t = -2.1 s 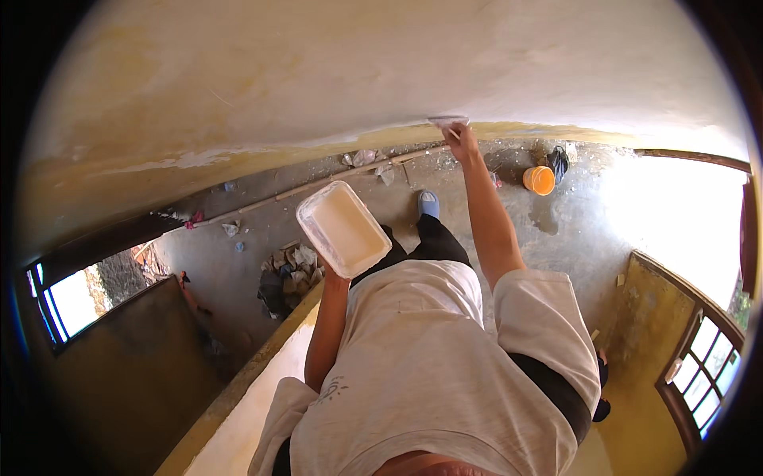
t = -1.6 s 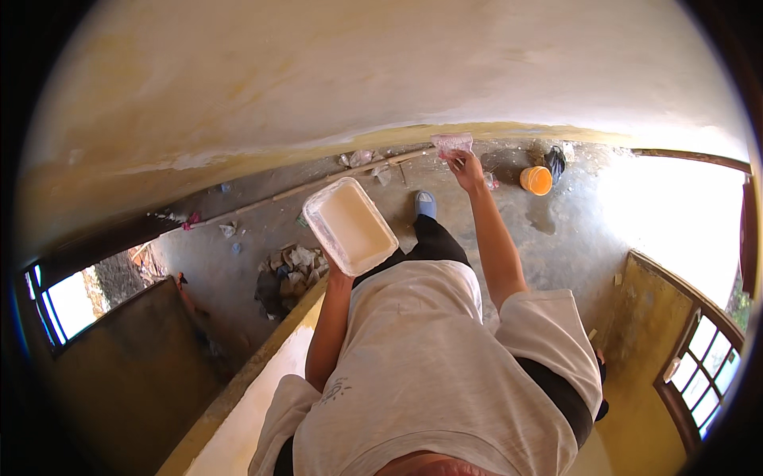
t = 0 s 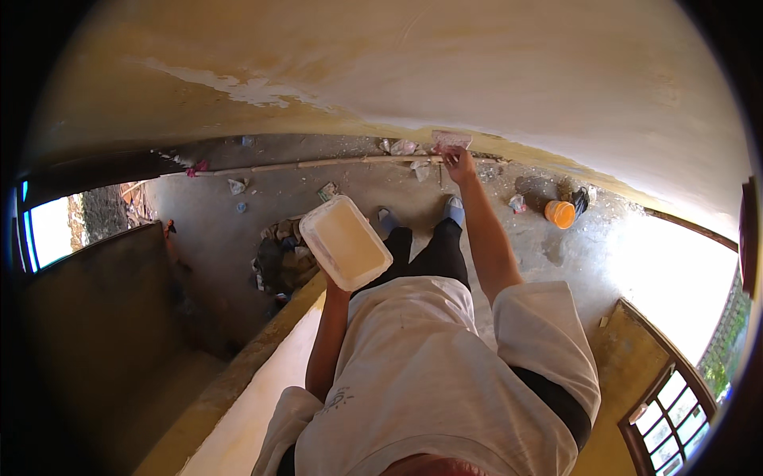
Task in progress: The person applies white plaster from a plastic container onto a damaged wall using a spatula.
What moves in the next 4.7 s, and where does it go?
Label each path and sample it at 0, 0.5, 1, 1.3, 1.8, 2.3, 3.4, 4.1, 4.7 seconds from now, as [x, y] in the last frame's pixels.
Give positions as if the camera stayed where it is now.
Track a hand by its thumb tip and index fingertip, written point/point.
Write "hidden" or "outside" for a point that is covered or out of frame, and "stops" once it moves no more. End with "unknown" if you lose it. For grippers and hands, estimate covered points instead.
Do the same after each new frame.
white plastic plaster container: hidden hidden hidden hidden [324, 242] [336, 222] [315, 235] [313, 231] [324, 232]
pink plastering spatula: [452, 139] [461, 107] [434, 145] [451, 116] [443, 134] [453, 100] [431, 151] [427, 110] [455, 146]
right hand: [452, 150]/[449, 147] [475, 110]/[471, 106] [441, 149]/[442, 148] [465, 123]/[462, 122] [447, 141]/[443, 139] [472, 110]/[468, 108] [439, 155]/[436, 155] [441, 116]/[438, 115] [457, 145]/[454, 144]

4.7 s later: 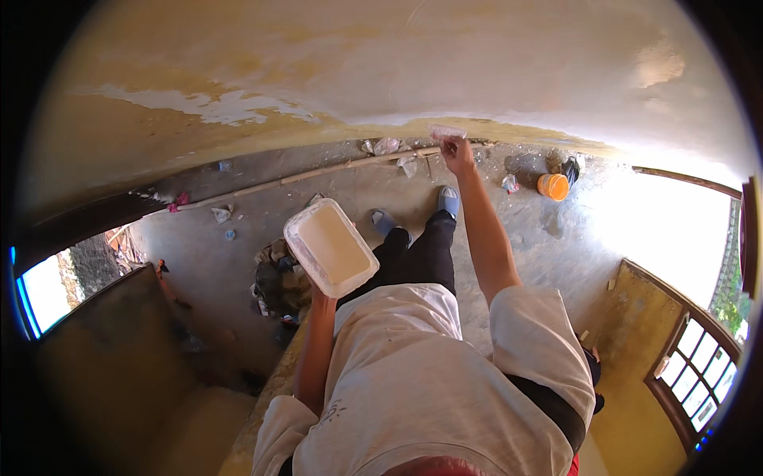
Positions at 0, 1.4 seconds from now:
pink plastering spatula: [448, 134] [483, 92]
right hand: [450, 134]/[447, 133] [505, 112]/[497, 109]

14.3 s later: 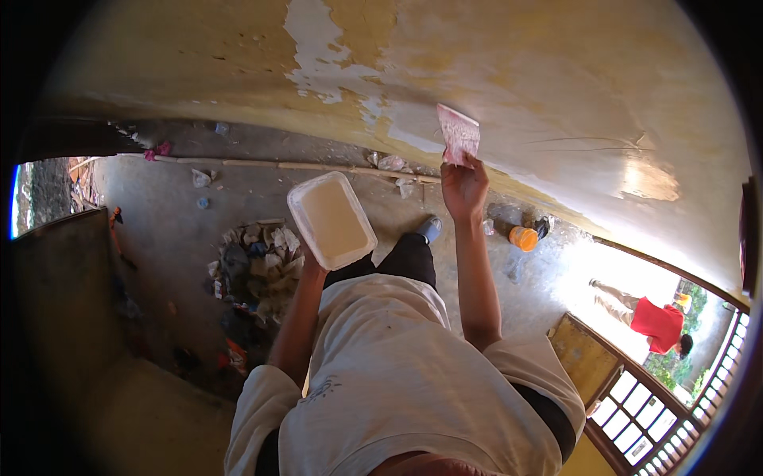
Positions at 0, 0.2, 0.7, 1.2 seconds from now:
pink plastering spatula: [459, 132] [422, 163] [429, 130] [429, 147]
right hand: [470, 156]/[464, 148] [433, 166]/[427, 165] [440, 141]/[436, 140] [426, 159]/[423, 156]

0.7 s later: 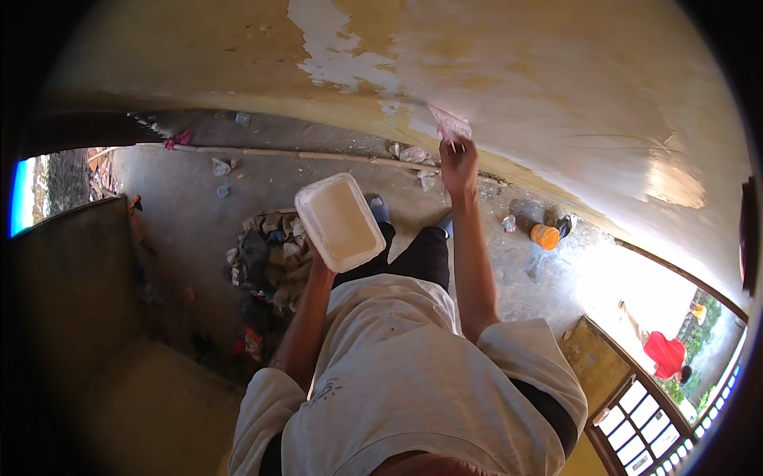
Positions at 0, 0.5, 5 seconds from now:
pink plastering spatula: [452, 125] [452, 143] [480, 130]
right hand: [463, 138]/[459, 137] [449, 155]/[446, 151] [495, 136]/[489, 135]

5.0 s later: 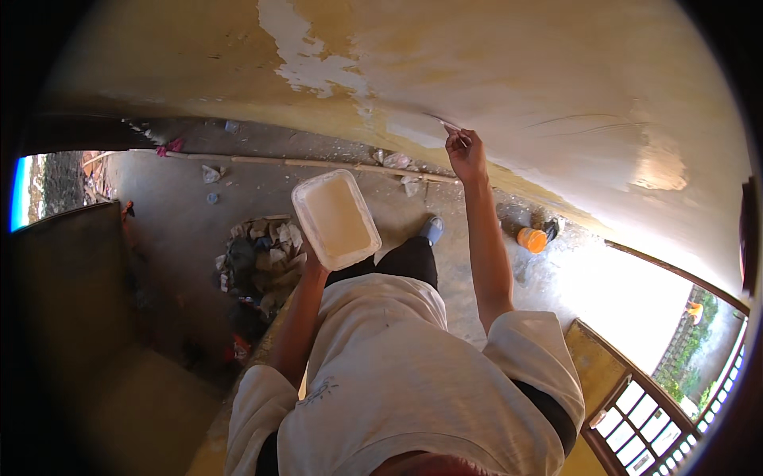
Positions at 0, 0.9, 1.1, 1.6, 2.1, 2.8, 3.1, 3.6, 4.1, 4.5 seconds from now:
white plastic plaster container: hidden hidden hidden hidden hidden [332, 250] [329, 238] [348, 199] [332, 214] [373, 207]
pink plastering spatula: [451, 126] [413, 152] [403, 134] [475, 111] [574, 170] [405, 138] [409, 116] [537, 131] [422, 139] [512, 121]
right hand: [465, 131]/[460, 130] [422, 150]/[416, 152] [410, 138]/[405, 137] [493, 118]/[477, 105] [582, 197]/[575, 180] [410, 144]/[406, 144] [420, 118]/[412, 117] [545, 158]/[535, 139] [429, 140]/[426, 140] [529, 131]/[516, 120]

